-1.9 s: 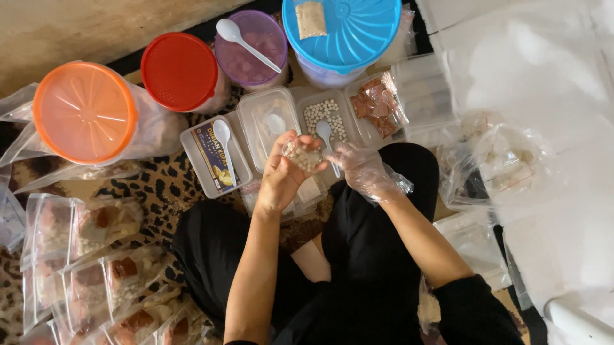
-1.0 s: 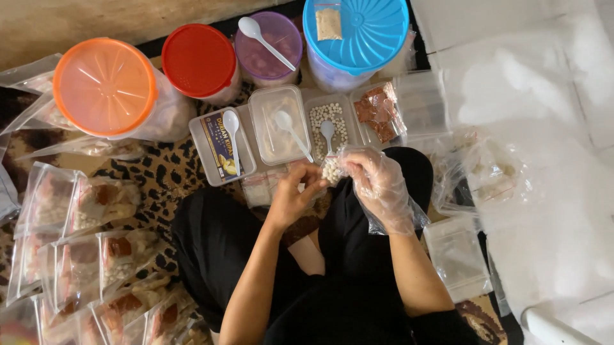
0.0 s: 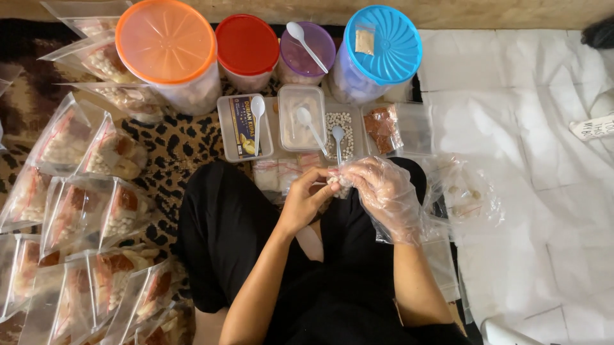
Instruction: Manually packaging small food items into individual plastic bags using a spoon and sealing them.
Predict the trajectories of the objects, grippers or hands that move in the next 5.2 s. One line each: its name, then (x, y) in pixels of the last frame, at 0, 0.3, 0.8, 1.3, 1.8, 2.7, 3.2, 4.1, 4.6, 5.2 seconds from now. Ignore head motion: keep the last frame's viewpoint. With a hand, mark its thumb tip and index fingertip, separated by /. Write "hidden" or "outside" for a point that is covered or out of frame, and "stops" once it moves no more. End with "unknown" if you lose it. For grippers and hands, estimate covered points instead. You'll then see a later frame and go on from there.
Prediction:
small zip bag of white balls: (339, 183) (331, 184) (331, 189) (332, 192) (332, 204) (339, 198) (331, 203) (260, 162) (258, 162) (268, 164)
pale blue plastic spoon: (338, 141) (338, 141) (338, 141) (338, 141) (338, 141) (338, 141) (338, 141) (324, 148) (331, 144) (339, 139)
clear rectangular container lid: (302, 118) (302, 118) (302, 118) (302, 118) (302, 118) (302, 118) (302, 118) (304, 119) (304, 121) (344, 130)
left hand: (340, 185)/(338, 172) (330, 181)/(327, 173) (331, 183)/(330, 181) (329, 180)/(327, 178) (330, 190)/(328, 188) (330, 191)/(329, 193) (337, 214)/(326, 211) (271, 164)/(268, 164) (269, 160)/(266, 160) (278, 165)/(275, 166)
right hand: (345, 171)/(342, 170) (338, 174)/(339, 165) (334, 182)/(336, 179) (337, 179)/(342, 176) (335, 191)/(337, 187) (343, 189)/(348, 191) (334, 197)/(334, 193) (319, 136)/(330, 132) (326, 138)/(331, 129) (368, 150)/(369, 132)

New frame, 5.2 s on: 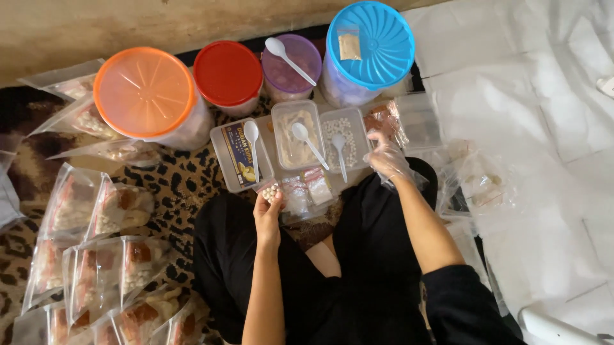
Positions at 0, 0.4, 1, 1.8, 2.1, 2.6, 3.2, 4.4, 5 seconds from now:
small zip bag of white balls: (270, 193) (271, 192) (274, 193) (319, 193) (318, 196) (314, 205) (320, 178) (347, 45) (347, 40)
left hand: (280, 192)/(276, 193) (285, 193)/(282, 195) (290, 193)/(287, 196) (320, 196)/(312, 186) (320, 200)/(315, 195) (307, 197)/(306, 198) (278, 189)/(275, 181) (232, 177)/(245, 168) (231, 176)/(245, 166)
right hand: (370, 159)/(369, 139) (361, 156)/(358, 138) (347, 160)/(348, 141) (312, 180)/(314, 175) (319, 179)/(324, 177) (308, 198)/(313, 194) (317, 170)/(324, 163) (358, 31)/(365, 21) (361, 31)/(368, 23)

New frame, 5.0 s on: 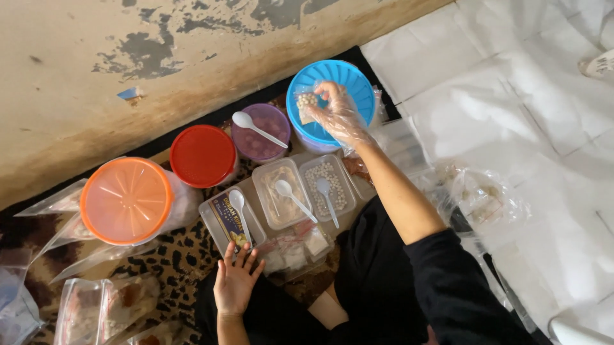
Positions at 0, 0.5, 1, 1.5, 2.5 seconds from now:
empty small zip bag: hidden hidden hidden (411, 116) (311, 294)
left hand: (221, 259)/(234, 243) (228, 250)/(240, 237) (229, 243)/(244, 228) (224, 258)/(238, 239) (282, 291)/(291, 280)
right hand: (312, 107)/(318, 95) (395, 119)/(399, 120) (358, 108)/(356, 122) (428, 120)/(411, 111) (324, 281)/(324, 269)

